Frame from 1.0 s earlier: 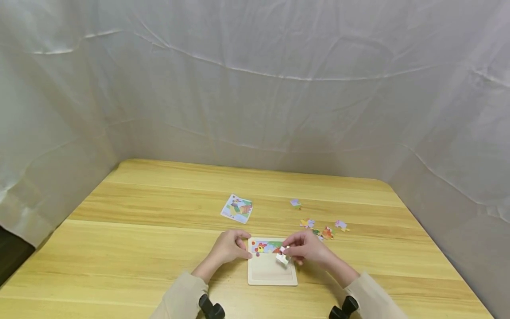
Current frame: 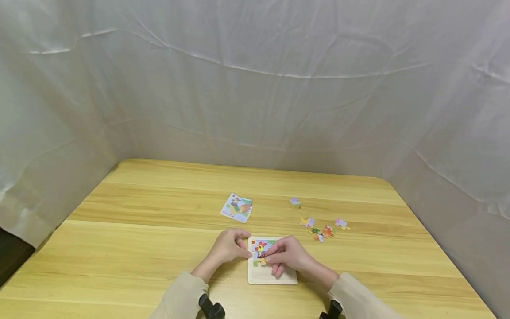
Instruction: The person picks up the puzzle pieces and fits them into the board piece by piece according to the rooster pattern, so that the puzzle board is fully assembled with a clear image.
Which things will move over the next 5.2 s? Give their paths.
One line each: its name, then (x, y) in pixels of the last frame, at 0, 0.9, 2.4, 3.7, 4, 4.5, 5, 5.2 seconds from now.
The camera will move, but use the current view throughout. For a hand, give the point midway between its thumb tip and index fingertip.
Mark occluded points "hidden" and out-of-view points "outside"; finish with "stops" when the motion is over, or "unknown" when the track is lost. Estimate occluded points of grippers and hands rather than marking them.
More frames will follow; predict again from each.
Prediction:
right hand: (267, 259) (260, 261) (262, 261) (256, 259) (259, 258) stops

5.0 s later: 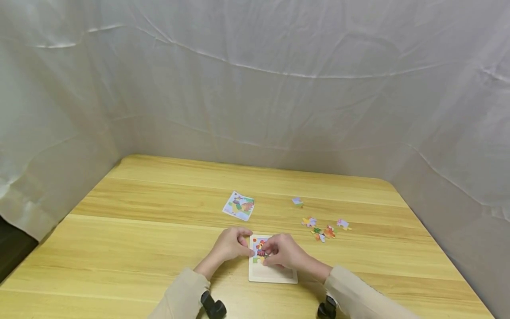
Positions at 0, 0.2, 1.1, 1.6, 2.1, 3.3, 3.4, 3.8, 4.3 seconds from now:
right hand: (263, 259) (264, 259) (263, 258) (264, 259) (256, 255) (257, 251) (259, 250) (272, 241) (294, 237)

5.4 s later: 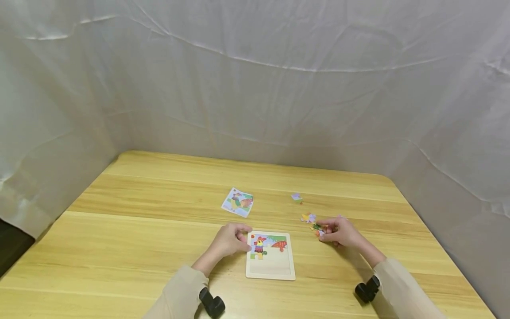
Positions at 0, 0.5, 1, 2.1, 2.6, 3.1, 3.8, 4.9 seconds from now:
puzzle piece with green wing: (319, 229) (319, 230) (319, 230) (302, 237) (293, 240) (285, 251) (273, 255) (271, 254)
right hand: (319, 230) (320, 231) (321, 231) (307, 231) (294, 233) (288, 243) (276, 249) (273, 253)

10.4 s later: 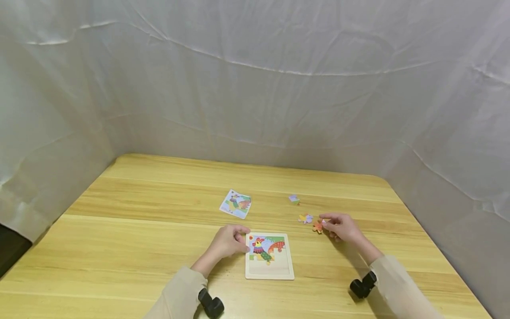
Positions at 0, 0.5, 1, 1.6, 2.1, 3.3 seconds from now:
puzzle piece with orange tail: (319, 227) (303, 230) (289, 237) (278, 251) stops
right hand: (323, 220) (308, 227) (295, 238) (284, 251) (279, 252) (296, 238)

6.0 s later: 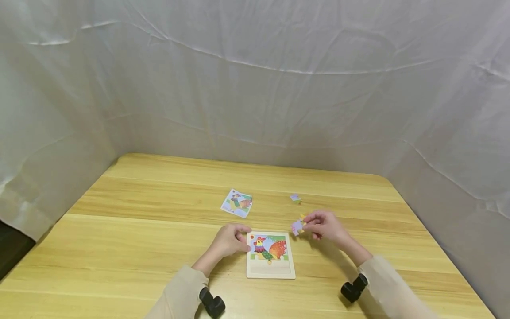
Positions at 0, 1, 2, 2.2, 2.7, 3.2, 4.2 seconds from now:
lavender and pink corner puzzle piece: (298, 228) (257, 264) stops
right hand: (306, 226) (260, 254) (260, 261) (259, 262) (258, 264) (264, 253) (309, 217)

